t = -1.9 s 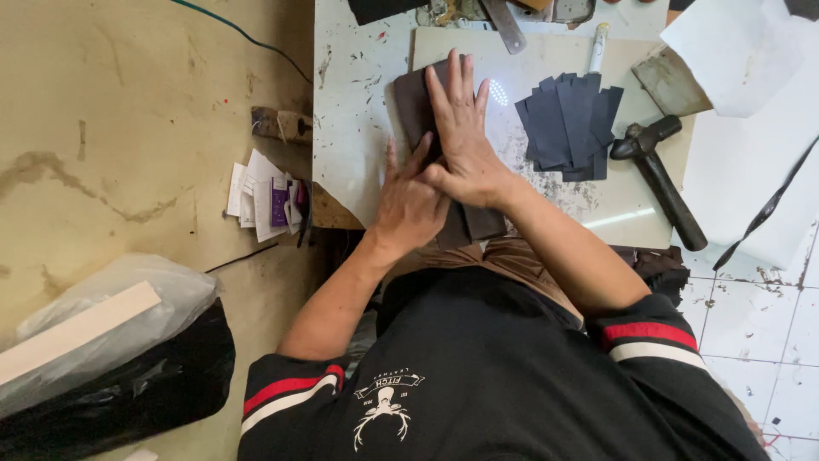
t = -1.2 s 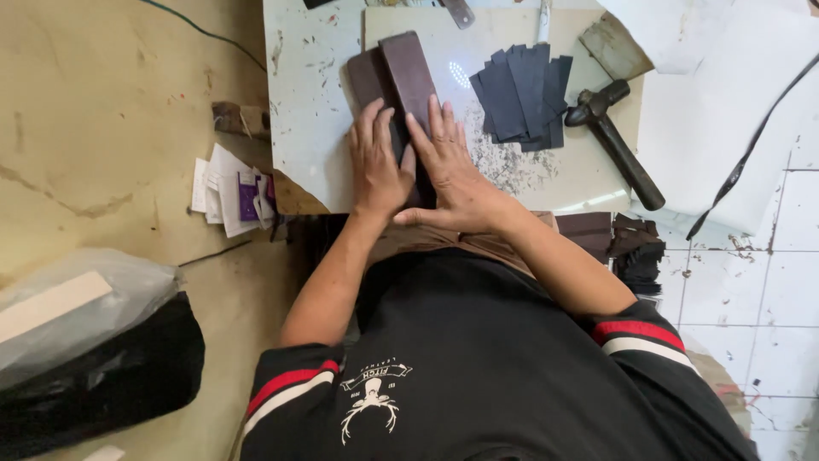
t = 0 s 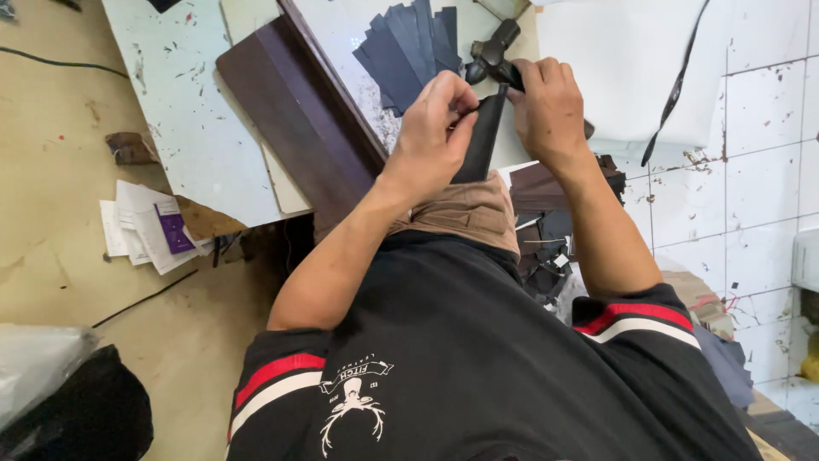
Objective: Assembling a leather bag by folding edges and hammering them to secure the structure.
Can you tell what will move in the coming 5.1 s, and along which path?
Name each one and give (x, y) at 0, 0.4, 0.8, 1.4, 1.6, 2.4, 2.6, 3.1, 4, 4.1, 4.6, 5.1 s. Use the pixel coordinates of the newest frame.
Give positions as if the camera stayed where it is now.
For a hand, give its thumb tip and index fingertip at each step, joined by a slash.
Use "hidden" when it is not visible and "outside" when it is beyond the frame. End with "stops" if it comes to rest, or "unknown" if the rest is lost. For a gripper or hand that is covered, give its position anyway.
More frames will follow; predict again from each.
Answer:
brown hinged folding board: (307, 122) (307, 122) (307, 122) (307, 122) (307, 122) (307, 122) (307, 122) (307, 122) (307, 122) (307, 122) (310, 98) (296, 102)
black ball-peen hammer: (522, 82) (535, 92) (518, 107) (510, 137) (513, 150) (512, 162) (537, 113) (527, 91) (537, 80) stops
small black leather piece: (479, 138) (470, 128) (470, 129) (471, 119) (472, 119) (473, 119) (462, 67) (421, 47) hidden hidden hidden hidden
small black leather piece: hidden hidden hidden hidden hidden hidden hidden hidden outside outside outside (291, 139)
left hand: (471, 119)/(471, 105) (461, 118)/(459, 81) (455, 121)/(460, 74) (455, 117)/(458, 71) (456, 117)/(458, 71) (463, 113)/(463, 93) (449, 71)/(452, 57) (410, 54)/(415, 62) outside outside outside (284, 123)/(270, 94)
right hand: (517, 92)/(515, 63) (534, 102)/(534, 82) (525, 119)/(520, 91) (515, 148)/(511, 121) (516, 156)/(511, 129) (517, 167)/(510, 144) (537, 117)/(536, 95) (505, 91)/(521, 63) (416, 108)/(393, 89) (418, 107)/(399, 89) (412, 102)/(397, 82) (371, 125)/(357, 72)

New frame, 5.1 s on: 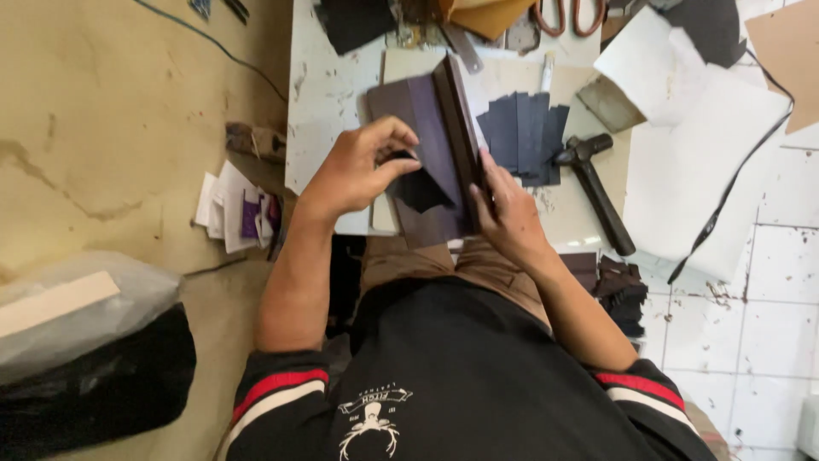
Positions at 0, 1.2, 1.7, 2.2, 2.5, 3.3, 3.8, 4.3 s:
brown hinged folding board: (429, 156) (426, 167) (427, 159) (435, 151) (444, 159) (428, 154) (446, 151) (427, 143)
black ball-peen hammer: (595, 188) (595, 188) (595, 188) (595, 188) (595, 188) (595, 188) (595, 188) (596, 170)
small black leather piece: (418, 183) (433, 182) (436, 168) (429, 166) (427, 165) (424, 164) (454, 172) (523, 185)
left hand: (414, 169)/(413, 145) (435, 156)/(431, 152) (453, 200)/(443, 152) (446, 216)/(445, 174) (444, 203)/(452, 167) (434, 165)/(415, 129) (441, 159)/(433, 161) (532, 166)/(539, 149)
right hand: (474, 189)/(480, 147) (461, 199)/(484, 151) (469, 200)/(484, 149) (448, 213)/(462, 165) (437, 202)/(464, 187) (416, 230)/(431, 135) (497, 212)/(516, 155) (600, 180)/(604, 162)

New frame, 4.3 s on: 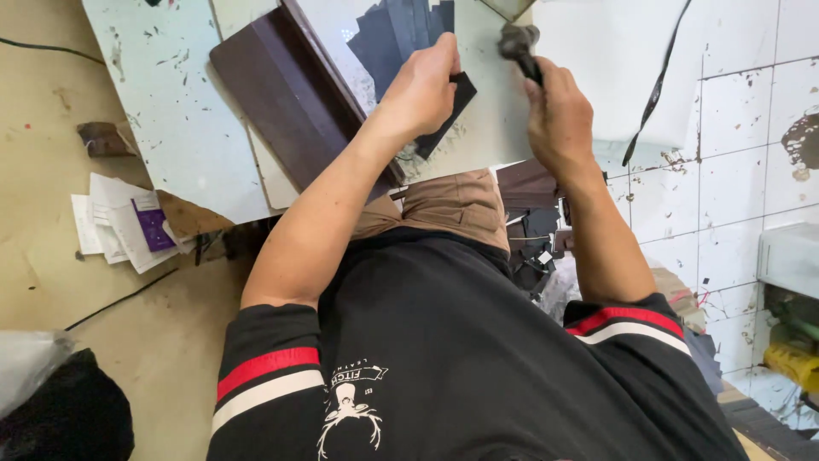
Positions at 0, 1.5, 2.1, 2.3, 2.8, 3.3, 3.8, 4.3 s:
black ball-peen hammer: (530, 68) (461, 148) (524, 96) (519, 93) (541, 79) stops
small black leather piece: (444, 115) (455, 95) (424, 31) (415, 46) hidden hidden hidden hidden
stack of dark leather pieces: (399, 41) (399, 41) (399, 41) (399, 41) (413, 28) outside (463, 9) (507, 205)
left hand: (450, 89)/(450, 66) (456, 78)/(444, 61) (393, 38)/(418, 40) (391, 52)/(400, 51) (372, 72)/(414, 50) (410, 52)/(429, 37) (460, 55)/(481, 40) (499, 139)/(513, 132)
right hand: (531, 83)/(531, 60) (467, 156)/(455, 127) (522, 99)/(527, 70) (518, 97)/(524, 69) (384, 29)/outside (418, 4)/outside (459, 65)/(489, 25) (503, 211)/(514, 198)

